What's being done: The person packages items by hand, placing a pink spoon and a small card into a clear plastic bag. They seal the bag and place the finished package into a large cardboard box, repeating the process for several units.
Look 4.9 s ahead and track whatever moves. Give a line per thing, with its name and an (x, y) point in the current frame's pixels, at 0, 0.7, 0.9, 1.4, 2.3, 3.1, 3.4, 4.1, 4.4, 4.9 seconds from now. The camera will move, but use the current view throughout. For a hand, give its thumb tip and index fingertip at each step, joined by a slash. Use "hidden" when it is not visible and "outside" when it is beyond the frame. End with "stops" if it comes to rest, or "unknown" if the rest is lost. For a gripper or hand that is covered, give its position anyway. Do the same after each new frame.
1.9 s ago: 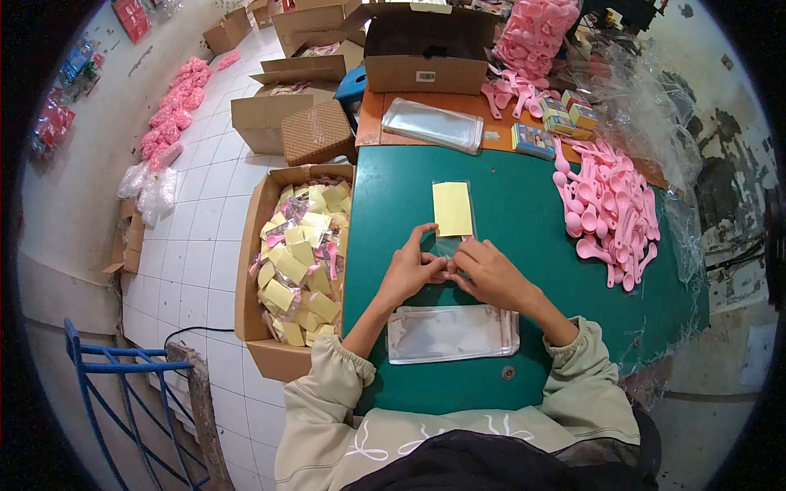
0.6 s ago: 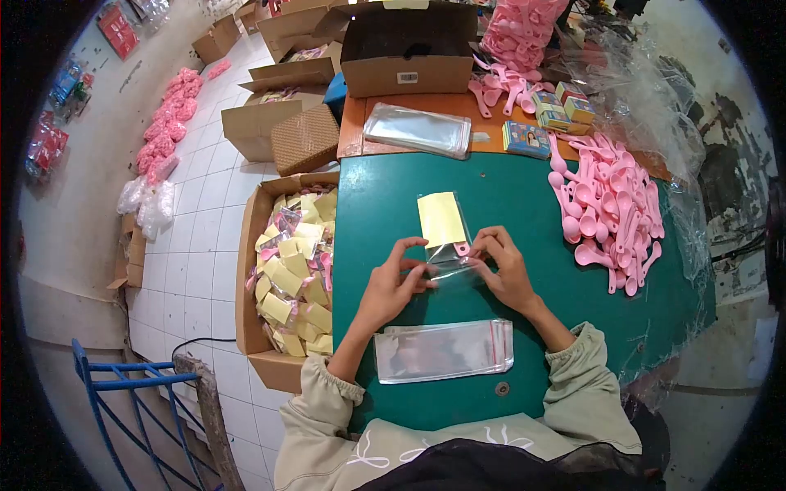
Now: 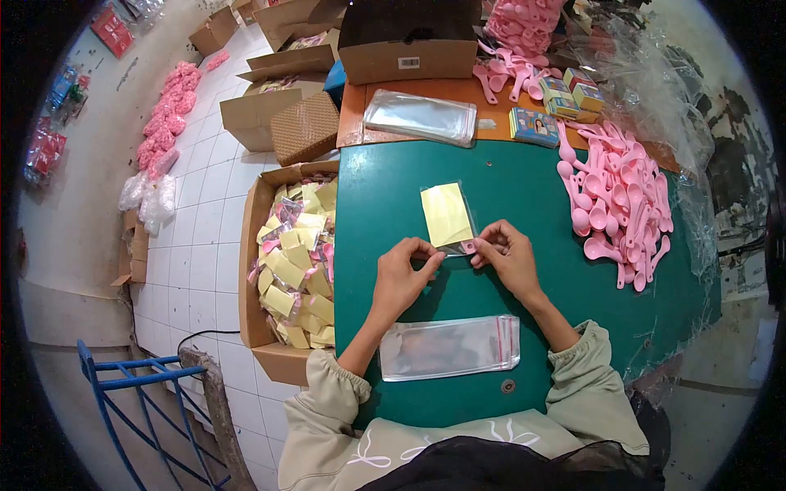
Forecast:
clear plastic bag: (448, 221) (426, 225) (324, 197) hidden hidden hidden hidden hidden hidden hidden
yellow-backed picture card: (446, 215) (423, 216) (322, 188) (288, 185) stops
pink plastic spoon: (467, 245) (440, 255) (344, 220) hidden hidden hidden hidden hidden hidden hidden
clear plastic bag: (450, 347) (450, 347) (450, 347) (450, 347) (453, 329) (431, 298) (441, 292) (449, 282) (447, 274) (432, 247)
pink plastic spoon: hidden hidden hidden hidden (530, 231) (492, 255) (486, 233) (477, 241) (471, 252) (430, 271)
left hand: (441, 256)/(433, 255) (412, 257)/(409, 226) (317, 227)/(311, 202) (463, 323)/(459, 297) (469, 295)/(466, 282) (440, 277)/(432, 243) (444, 273)/(432, 242) (442, 266)/(432, 238) (451, 257)/(446, 229) (424, 219)/(443, 222)
right hand: (474, 241)/(481, 240) (495, 224)/(493, 210) (553, 156)/(555, 148) (567, 184)/(569, 181) (537, 234)/(529, 224) (498, 229)/(499, 232) (510, 197)/(502, 202) (498, 208)/(491, 207) (483, 227)/(485, 214) (469, 265)/(456, 231)

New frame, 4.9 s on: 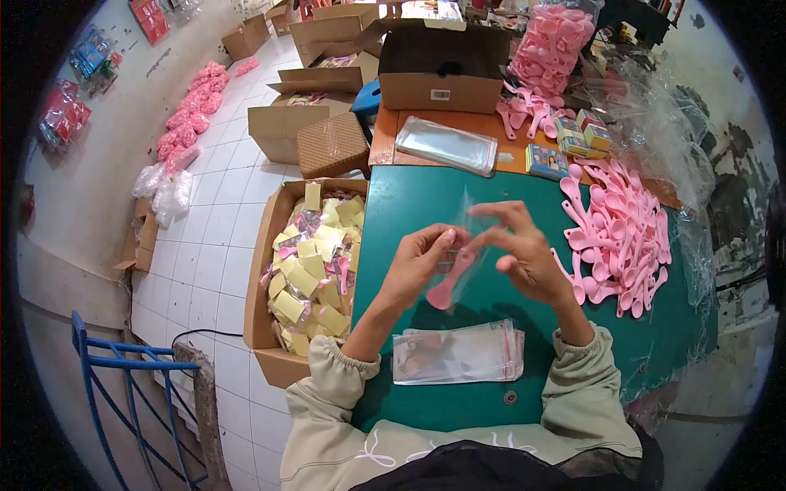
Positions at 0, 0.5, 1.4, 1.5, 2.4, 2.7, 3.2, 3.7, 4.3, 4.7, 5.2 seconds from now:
clear plastic bag: (454, 258) (442, 233) (462, 217) (460, 217) (465, 235) (459, 233) (454, 244) (445, 248) (460, 231) (475, 226) (448, 199)
pink plastic spoon: (452, 279) (432, 260) (429, 248) (430, 246) (438, 255) (434, 255) (438, 260) (437, 263) (460, 245) (472, 234) (460, 216)
yellow-backed picture card: hidden (545, 161) (534, 177) (518, 194) (480, 226) (478, 225) (465, 237) (450, 245) (463, 226) (472, 219) (453, 188)
left hand: (451, 232)/(466, 237) (419, 223)/(440, 227) (449, 202)/(458, 218) (449, 201)/(459, 216) (461, 217)/(461, 226) (459, 216)/(458, 228) (467, 221)/(467, 233) (463, 226)/(460, 221) (438, 239)/(443, 221) (435, 212)/(430, 190) (433, 233)/(428, 208)
right hand: (493, 265)/(479, 242) (562, 159)/(571, 161) (560, 179)/(557, 177) (547, 187)/(544, 186) (554, 209)/(549, 208) (607, 192)/(604, 170) (491, 225)/(490, 227) (477, 236)/(475, 241) (485, 225)/(488, 226) (493, 220)/(498, 216) (453, 246)/(454, 232)

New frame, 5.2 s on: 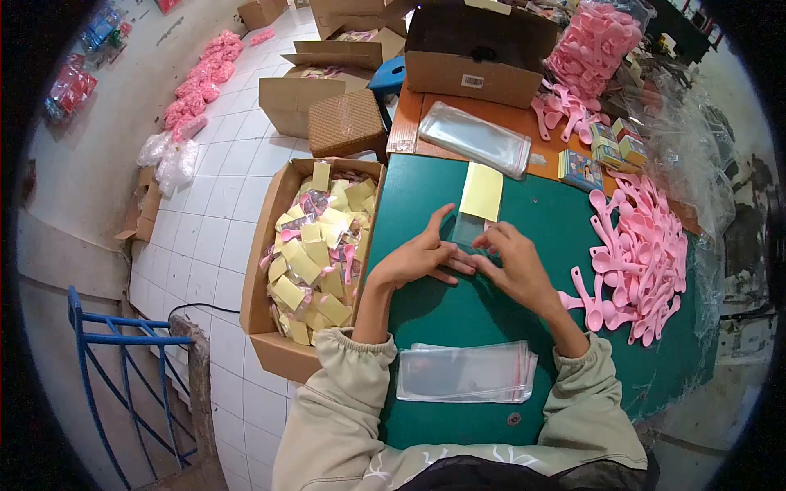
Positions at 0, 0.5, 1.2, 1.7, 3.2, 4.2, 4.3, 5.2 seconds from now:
clear plastic bag: (478, 206) (479, 208) (478, 218) (488, 221) (413, 201) hidden hidden hidden
pink plastic spoon: (488, 226) (492, 232) (486, 240) (500, 238) (425, 228) hidden hidden hidden
yellow-backed picture card: (481, 191) (480, 196) (480, 201) (487, 205) (413, 193) hidden hidden hidden
clear plastic bag: hidden hidden hidden (465, 373) (465, 373) (477, 357) (478, 351) (480, 295)
pink plastic spoon: hidden hidden hidden hidden hidden (589, 246) (561, 294) (526, 264)
left hand: (456, 242)/(452, 210) (462, 246)/(456, 210) (464, 246)/(476, 243) (469, 248)/(472, 235) (395, 218)/(395, 191) (496, 335)/(492, 324) (494, 331)/(493, 322) (482, 290)/(482, 264)
right hand: (477, 259)/(480, 243) (462, 274)/(466, 264) (553, 254)/(561, 215) (503, 250)/(507, 245) (588, 214)/(596, 201) (603, 228)/(602, 224) (569, 266)/(569, 258) (554, 237)/(564, 224)

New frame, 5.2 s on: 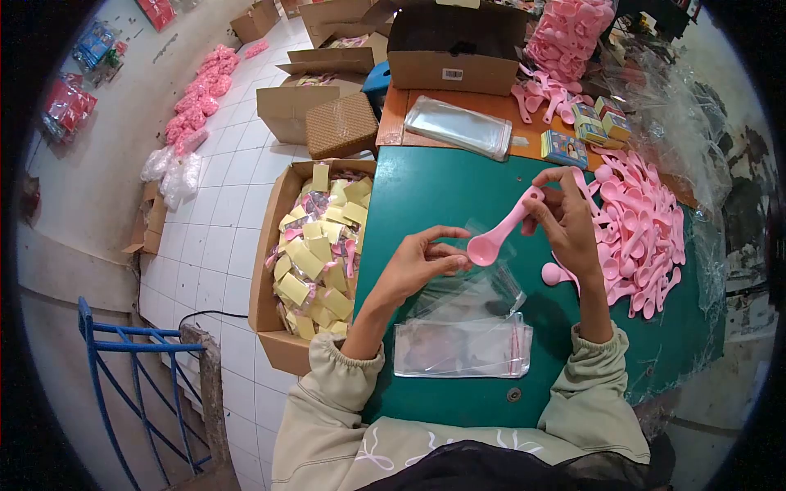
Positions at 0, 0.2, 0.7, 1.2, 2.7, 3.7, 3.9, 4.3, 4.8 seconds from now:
clear plastic bag: (464, 264) (466, 262) (480, 225) (465, 201) (471, 267) (492, 210) (451, 221) (451, 219) (451, 226)
pink plastic spoon: (504, 228) (493, 241) (464, 238) (444, 232) (457, 279) (483, 210) (469, 236) (468, 239) (466, 243)
yellow-backed picture card: hidden hidden hidden (562, 148) (491, 246) (493, 194) (455, 198) (456, 198) (456, 207)
left hand: (465, 259)/(465, 236) (472, 243)/(474, 224) (464, 214)/(482, 218) (451, 174)/(467, 185) (499, 242)/(491, 213) (441, 235)/(432, 211) (443, 249)/(432, 224) (439, 255)/(432, 227) (440, 254)/(435, 218)
right hand: (527, 200)/(536, 188) (512, 210)/(525, 200) (554, 129)/(541, 139) (579, 151)/(586, 153) (505, 254)/(499, 242) (499, 221)/(505, 206) (476, 256)/(467, 232) (454, 276)/(455, 262) (452, 295)/(459, 285)

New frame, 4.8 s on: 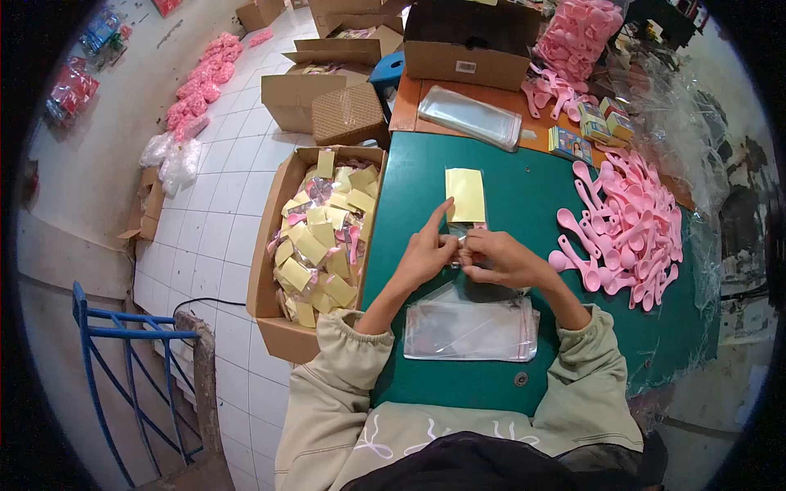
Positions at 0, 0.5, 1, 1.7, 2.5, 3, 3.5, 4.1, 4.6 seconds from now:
clear plastic bag: (473, 293) (473, 293) (473, 293) (473, 293) (473, 293) (498, 282) (483, 253) (483, 264) (495, 253)
pink plastic spoon: hidden hidden (576, 226) (576, 226) (567, 217) (564, 215) (553, 226) (531, 223) (510, 240)
left hand: (453, 236)/(448, 202) (457, 241)/(473, 237) (456, 240)/(458, 227) (457, 227)/(446, 220) (359, 196)/(347, 181) (489, 272)/(491, 258) (483, 251)/(480, 239) (489, 254)/(486, 234) (489, 238)/(496, 237)
right hand: (466, 276)/(472, 266) (642, 215)/(648, 193) (496, 235)/(500, 224) (493, 218)/(497, 216) (572, 223)/(576, 213) (574, 219)/(568, 204) (562, 221)/(561, 211) (547, 204)/(551, 180) (531, 220)/(542, 209)

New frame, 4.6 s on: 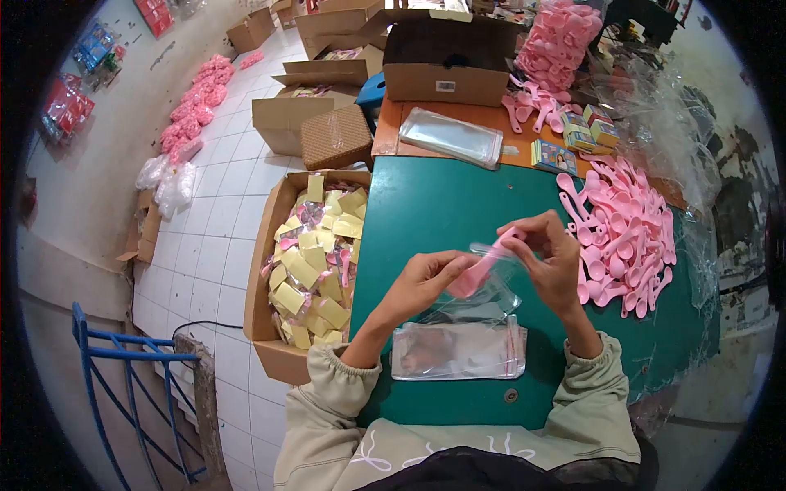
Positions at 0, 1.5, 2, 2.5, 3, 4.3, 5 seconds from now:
clear plastic bag: (473, 276) (474, 274) (476, 292) (479, 248) (459, 227) (456, 244) (455, 244)
pink plastic spoon: (484, 264) (448, 298) (458, 305) (469, 261) hidden (467, 263) (467, 260)
yellow-backed picture card: (554, 156) (496, 261) (484, 279) (475, 238) (457, 213) (454, 231) (455, 229)
left hand: (467, 261)/(476, 258) (456, 256)/(470, 256) (465, 271)/(460, 238) (430, 250)/(432, 223) (441, 265)/(435, 239) (443, 266)/(434, 229) (437, 262)/(448, 260)
right hand: (507, 241)/(518, 229) (521, 245)/(525, 236) (492, 280)/(494, 270) (503, 243)/(508, 240) (471, 280)/(465, 261) (488, 319)/(491, 305) (470, 278)/(473, 255)

